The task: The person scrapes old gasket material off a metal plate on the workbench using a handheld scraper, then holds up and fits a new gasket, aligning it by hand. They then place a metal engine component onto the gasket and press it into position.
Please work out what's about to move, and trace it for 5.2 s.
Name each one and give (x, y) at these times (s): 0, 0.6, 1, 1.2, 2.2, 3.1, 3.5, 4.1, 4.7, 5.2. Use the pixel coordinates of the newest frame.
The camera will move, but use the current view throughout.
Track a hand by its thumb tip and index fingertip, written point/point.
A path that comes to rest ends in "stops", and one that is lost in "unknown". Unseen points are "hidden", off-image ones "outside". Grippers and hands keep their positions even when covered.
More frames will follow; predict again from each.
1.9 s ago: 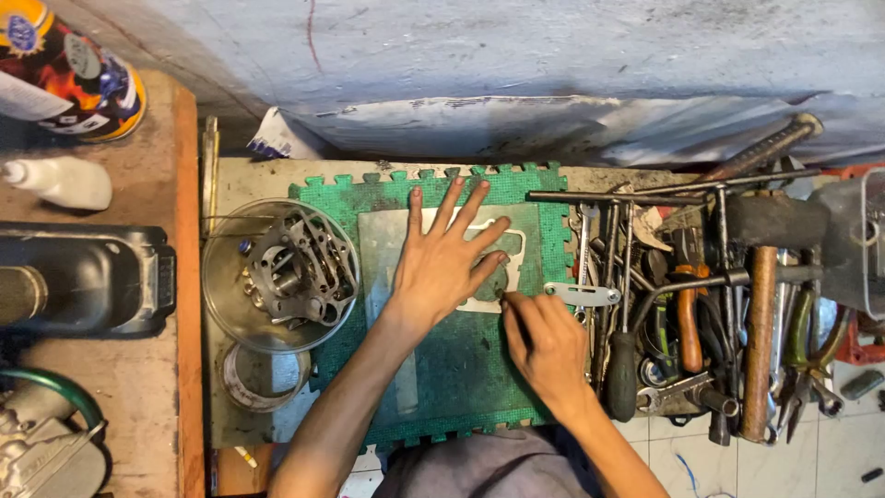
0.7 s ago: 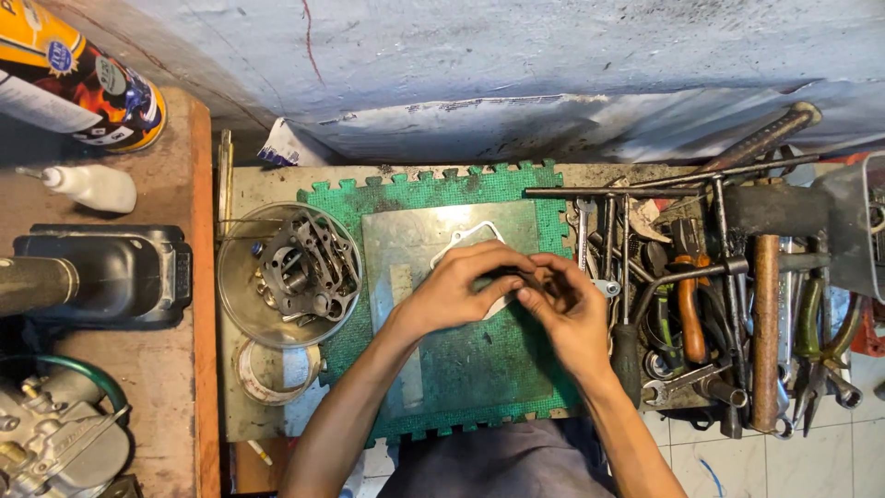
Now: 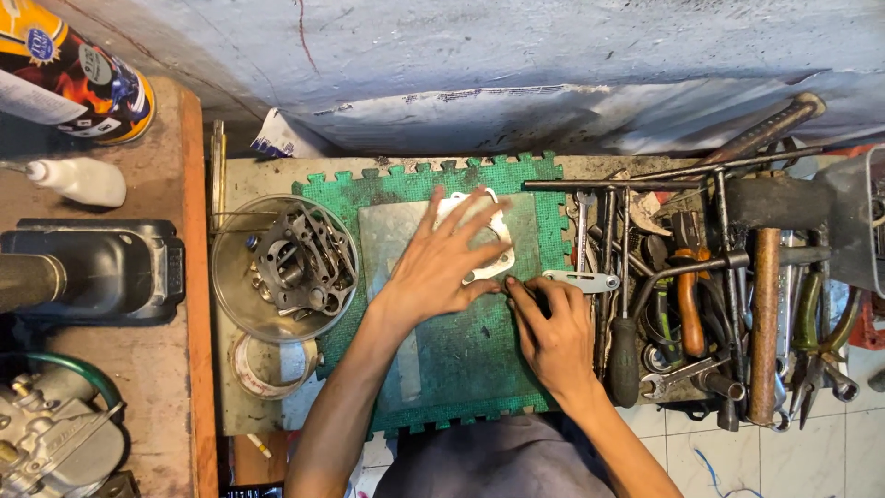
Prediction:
thin silver metal gasket: (473, 238) (483, 253) stops
small dark abrasive scraper piece: (507, 281) (492, 290) (499, 283) (503, 278) (490, 287) (498, 281) (497, 282) (507, 268) (508, 264) (496, 287)
left hand: (496, 292)/(508, 247) (470, 299)/(515, 240) (465, 300)/(514, 239) (469, 297)/(516, 237) (461, 300)/(512, 236) (485, 299)/(510, 229) (483, 296)/(510, 229) (487, 309)/(493, 232) stops
right hand: (516, 307)/(510, 280) (499, 321)/(492, 291) (510, 300)/(506, 279) (507, 302)/(507, 280) (492, 310)/(492, 290) (502, 303)/(501, 284) (501, 308)/(501, 286) (516, 286)/(516, 264) (514, 286)/(513, 264) (504, 308)/(499, 283)

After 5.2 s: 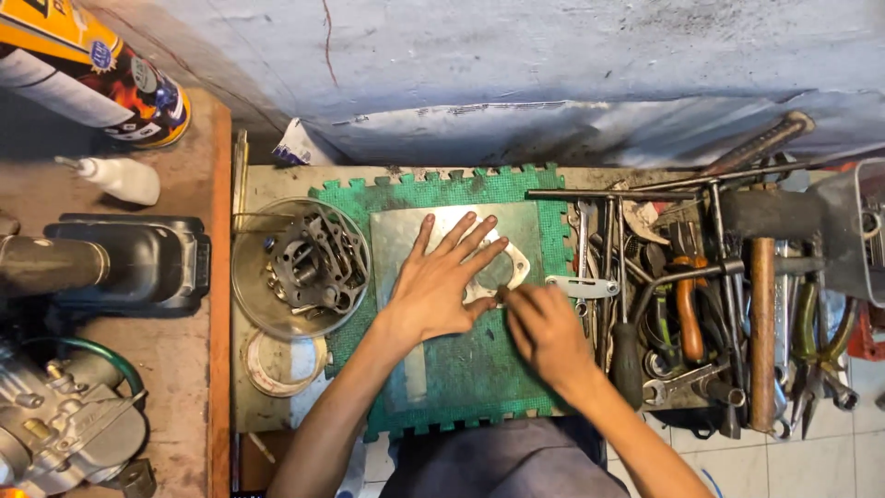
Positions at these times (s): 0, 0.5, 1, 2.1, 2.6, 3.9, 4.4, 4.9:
small dark abrasive scraper piece: (502, 292) (514, 274) (509, 274) (512, 272) (522, 266) (512, 259) (508, 286) (513, 267)
right hand: (510, 312)/(505, 288) (519, 293)/(518, 273) (513, 298)/(510, 271) (517, 298)/(515, 273) (525, 287)/(525, 265) (516, 276)/(517, 257) (514, 306)/(513, 283) (516, 286)/(517, 267)

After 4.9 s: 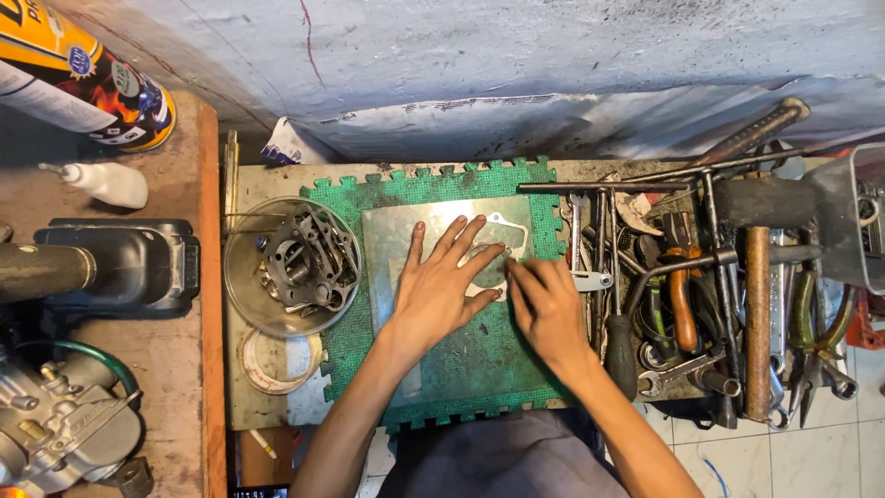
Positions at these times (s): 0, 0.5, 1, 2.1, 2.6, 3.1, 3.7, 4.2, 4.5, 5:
small dark abrasive scraper piece: (509, 261) (504, 252) (504, 252) (493, 238) (482, 250) (473, 262) (476, 246) (474, 252) (477, 254) (476, 264)
left hand: (496, 296)/(499, 246) (497, 298)/(492, 240) (496, 297)/(479, 224) (477, 289)/(479, 229) (481, 293)/(469, 232) stops
right hand: (512, 280)/(513, 261) (507, 270)/(507, 251) (509, 274)/(507, 250) (500, 253)/(499, 235) (488, 267)/(485, 248) (483, 278)/(477, 263) (485, 262)/(481, 243) (483, 265)/(477, 248) (482, 268)/(477, 250) (484, 283)/(476, 262)

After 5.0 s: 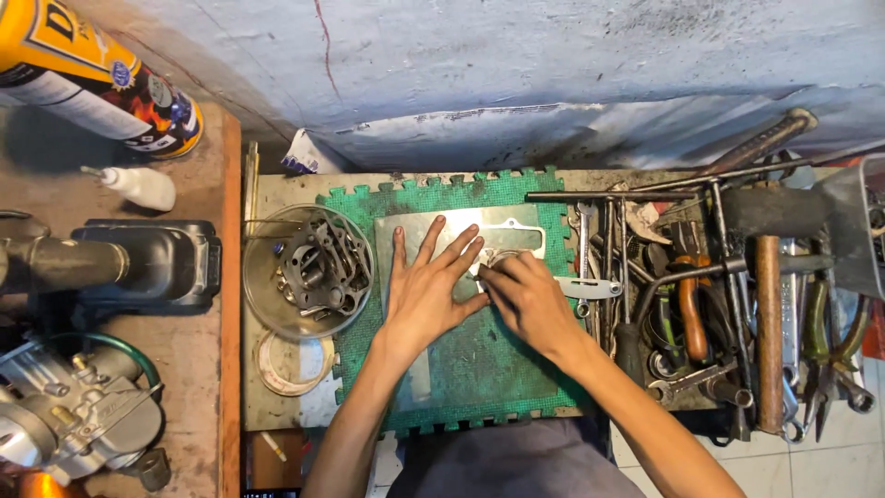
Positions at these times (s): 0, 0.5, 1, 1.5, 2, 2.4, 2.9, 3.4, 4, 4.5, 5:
small dark abrasive scraper piece: (483, 271) (488, 258) (562, 243) (519, 290) (529, 296) (480, 271) (484, 273) (478, 275) (485, 254) (513, 244) (519, 246)
left hand: (487, 302)/(479, 239) (490, 303)/(479, 241) (496, 300)/(477, 242) (515, 301)/(508, 293) (511, 340)/(493, 335) (475, 293)/(473, 235) (482, 304)/(472, 243) (481, 301)/(467, 246) (492, 298)/(472, 228) (486, 301)/(465, 233) (493, 298)/(465, 234)
right hand: (490, 290)/(483, 270) (495, 277)/(487, 257) (563, 249)/(565, 244) (526, 298)/(527, 258) (538, 310)/(532, 288) (477, 331)/(484, 280) (476, 322)/(487, 269) (482, 316)/(484, 273) (484, 299)/(490, 254) (498, 285)/(517, 243) (501, 282)/(518, 250)

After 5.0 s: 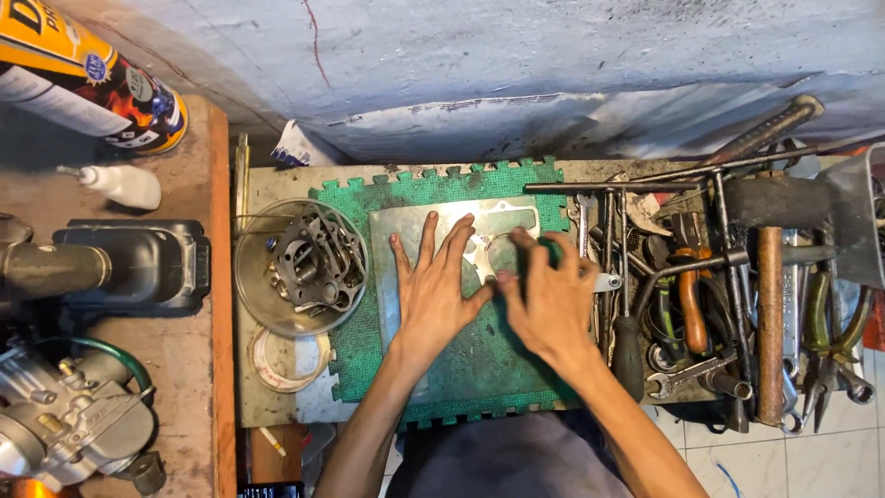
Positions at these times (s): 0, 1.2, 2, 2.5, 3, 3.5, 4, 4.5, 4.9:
small dark abrasive scraper piece: (519, 237) (491, 254) (514, 226) (496, 243) (518, 229) (526, 240) (484, 249) (515, 222) (482, 246)
right hand: (500, 273)/(518, 240) (484, 291)/(500, 257) (502, 264)/(525, 233) (481, 277)/(498, 242) (495, 266)/(519, 226) (522, 267)/(531, 235) (491, 273)/(485, 243) (502, 265)/(517, 221) (476, 288)/(486, 241)

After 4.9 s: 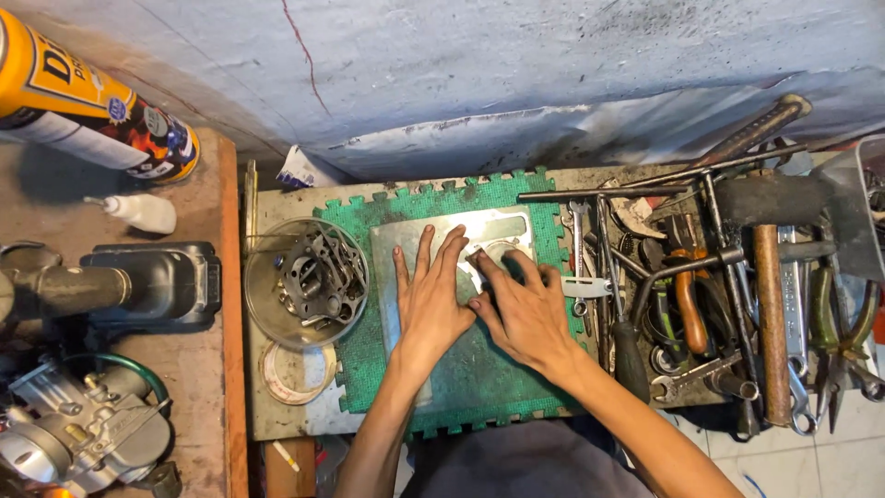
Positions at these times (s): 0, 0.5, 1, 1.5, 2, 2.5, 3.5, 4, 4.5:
small dark abrasive scraper piece: (477, 259) (485, 246) (508, 247) (483, 253) (513, 247) (510, 251) (515, 247) (516, 240) (498, 245)
right hand: (474, 299)/(481, 253) (480, 284)/(490, 241) (496, 286)/(516, 245) (479, 288)/(487, 247) (493, 286)/(516, 243) (504, 287)/(518, 245) (500, 289)/(519, 242) (495, 275)/(516, 234) (464, 292)/(480, 249)

